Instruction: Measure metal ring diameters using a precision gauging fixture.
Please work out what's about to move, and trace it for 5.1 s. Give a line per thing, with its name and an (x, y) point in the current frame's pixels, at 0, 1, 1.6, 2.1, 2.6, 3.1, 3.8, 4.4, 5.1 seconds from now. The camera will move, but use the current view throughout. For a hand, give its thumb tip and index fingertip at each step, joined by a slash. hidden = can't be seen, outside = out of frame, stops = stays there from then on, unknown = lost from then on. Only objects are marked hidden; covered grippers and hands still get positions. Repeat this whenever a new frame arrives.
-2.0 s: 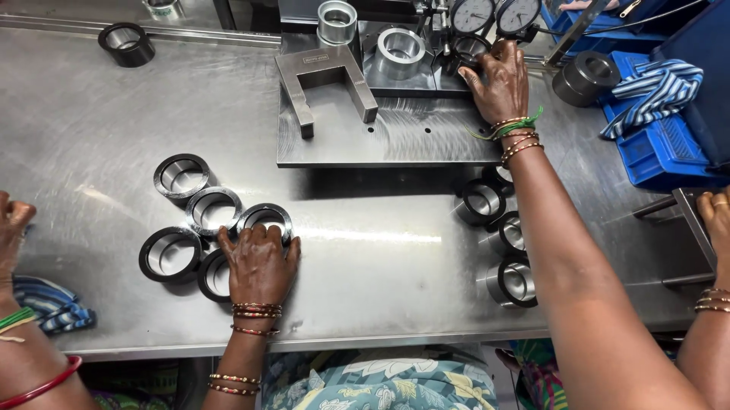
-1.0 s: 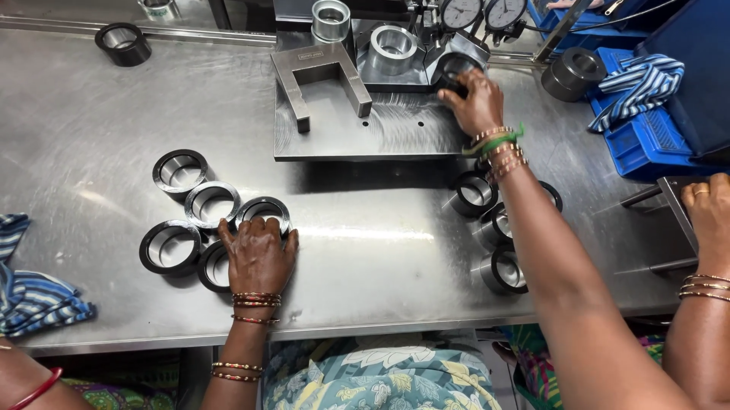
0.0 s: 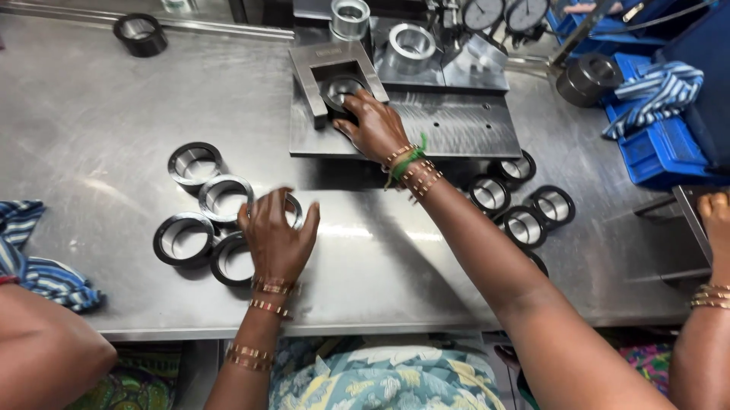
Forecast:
black metal ring: (343, 96) (341, 80) (368, 189) (268, 162) (268, 159) (269, 161) (264, 157) (266, 159) (271, 165)
black metal ring: (487, 195) (486, 184) (471, 196) (476, 76) (478, 34) (477, 41) (369, 110) (340, 77) (350, 95)
left hand: (318, 207)/(295, 196) (372, 104)/(342, 84) (393, 212)/(367, 209) (316, 190)/(283, 168) (314, 184)/(283, 173) (314, 185)/(282, 172) (308, 183)/(278, 170) (311, 182)/(281, 171) (344, 156)/(319, 139)
right hand: (334, 124)/(345, 100) (466, 207)/(479, 190) (459, 214)/(470, 198) (463, 98)/(480, 79) (455, 55)/(467, 36) (454, 56)/(466, 41) (358, 141)/(366, 128) (326, 110)/(332, 85) (444, 257)/(454, 222)

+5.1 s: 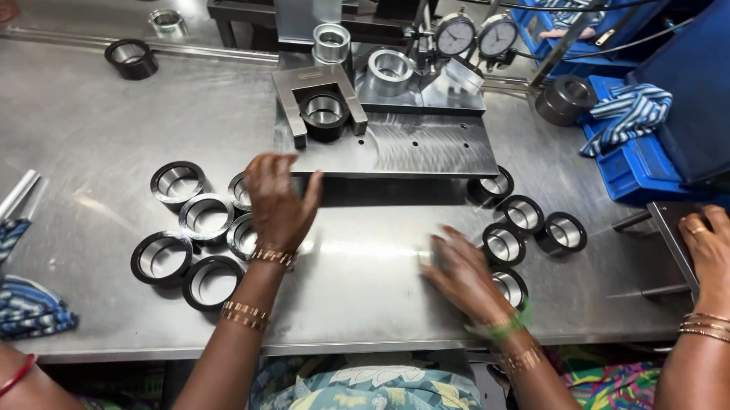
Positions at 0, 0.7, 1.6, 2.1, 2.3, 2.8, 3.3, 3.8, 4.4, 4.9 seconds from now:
black metal ring: (325, 115) (351, 184) (303, 238) (303, 239) (303, 238) (302, 238) (300, 239) (303, 235) stops
black metal ring: (504, 289) (504, 280) (457, 90) (459, 63) (461, 60) (455, 67) (349, 134) (323, 106) (329, 109) (348, 183)
left hand: (320, 173)/(296, 157) (381, 195)/(358, 200) (326, 260)/(308, 254) (326, 258)/(308, 256) (326, 258)/(309, 255) (326, 259)/(309, 255) (324, 260)/(308, 258) (325, 257)/(310, 252) (331, 255)/(314, 251) (335, 245)/(316, 222)
right hand: (422, 272)/(432, 236) (473, 287)/(488, 278) (439, 108)/(462, 93) (436, 78)/(450, 60) (435, 73)/(448, 60) (430, 83)/(443, 74) (341, 163)/(345, 141) (314, 135)/(320, 115) (321, 141)/(329, 116) (341, 209)/(348, 196)

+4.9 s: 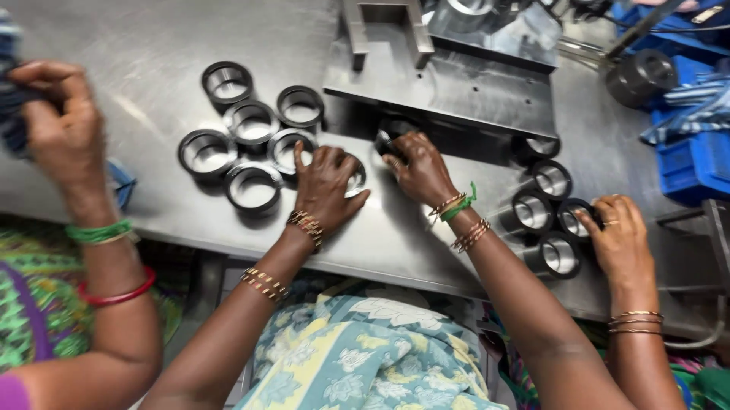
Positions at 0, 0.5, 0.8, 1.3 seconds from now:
black metal ring: (300, 107) (300, 107) (261, 74) (249, 68)
black metal ring: (343, 174) (320, 158) (306, 148) (281, 131)
black metal ring: (397, 136) (342, 122) (299, 104) (290, 94)
black metal ring: (227, 83) (227, 83) (204, 50) (199, 46)
shiny-rimmed metal ring: (251, 122) (251, 122) (210, 91) hidden
black metal ring: (208, 153) (208, 153) (193, 140) hidden
black metal ring: (253, 187) (253, 187) (213, 192) (184, 153)
shiny-rimmed metal ring: (292, 151) (287, 144) (243, 123) (227, 124)
black metal ring: (529, 213) (529, 213) (529, 213) (472, 200)
left hand: (368, 194)/(354, 168) (359, 186)/(315, 125) (317, 171)/(269, 106) (323, 154)/(275, 101)
right hand: (383, 160)/(393, 149) (325, 136)/(330, 136) (283, 117)/(289, 110) (434, 201)/(459, 179)

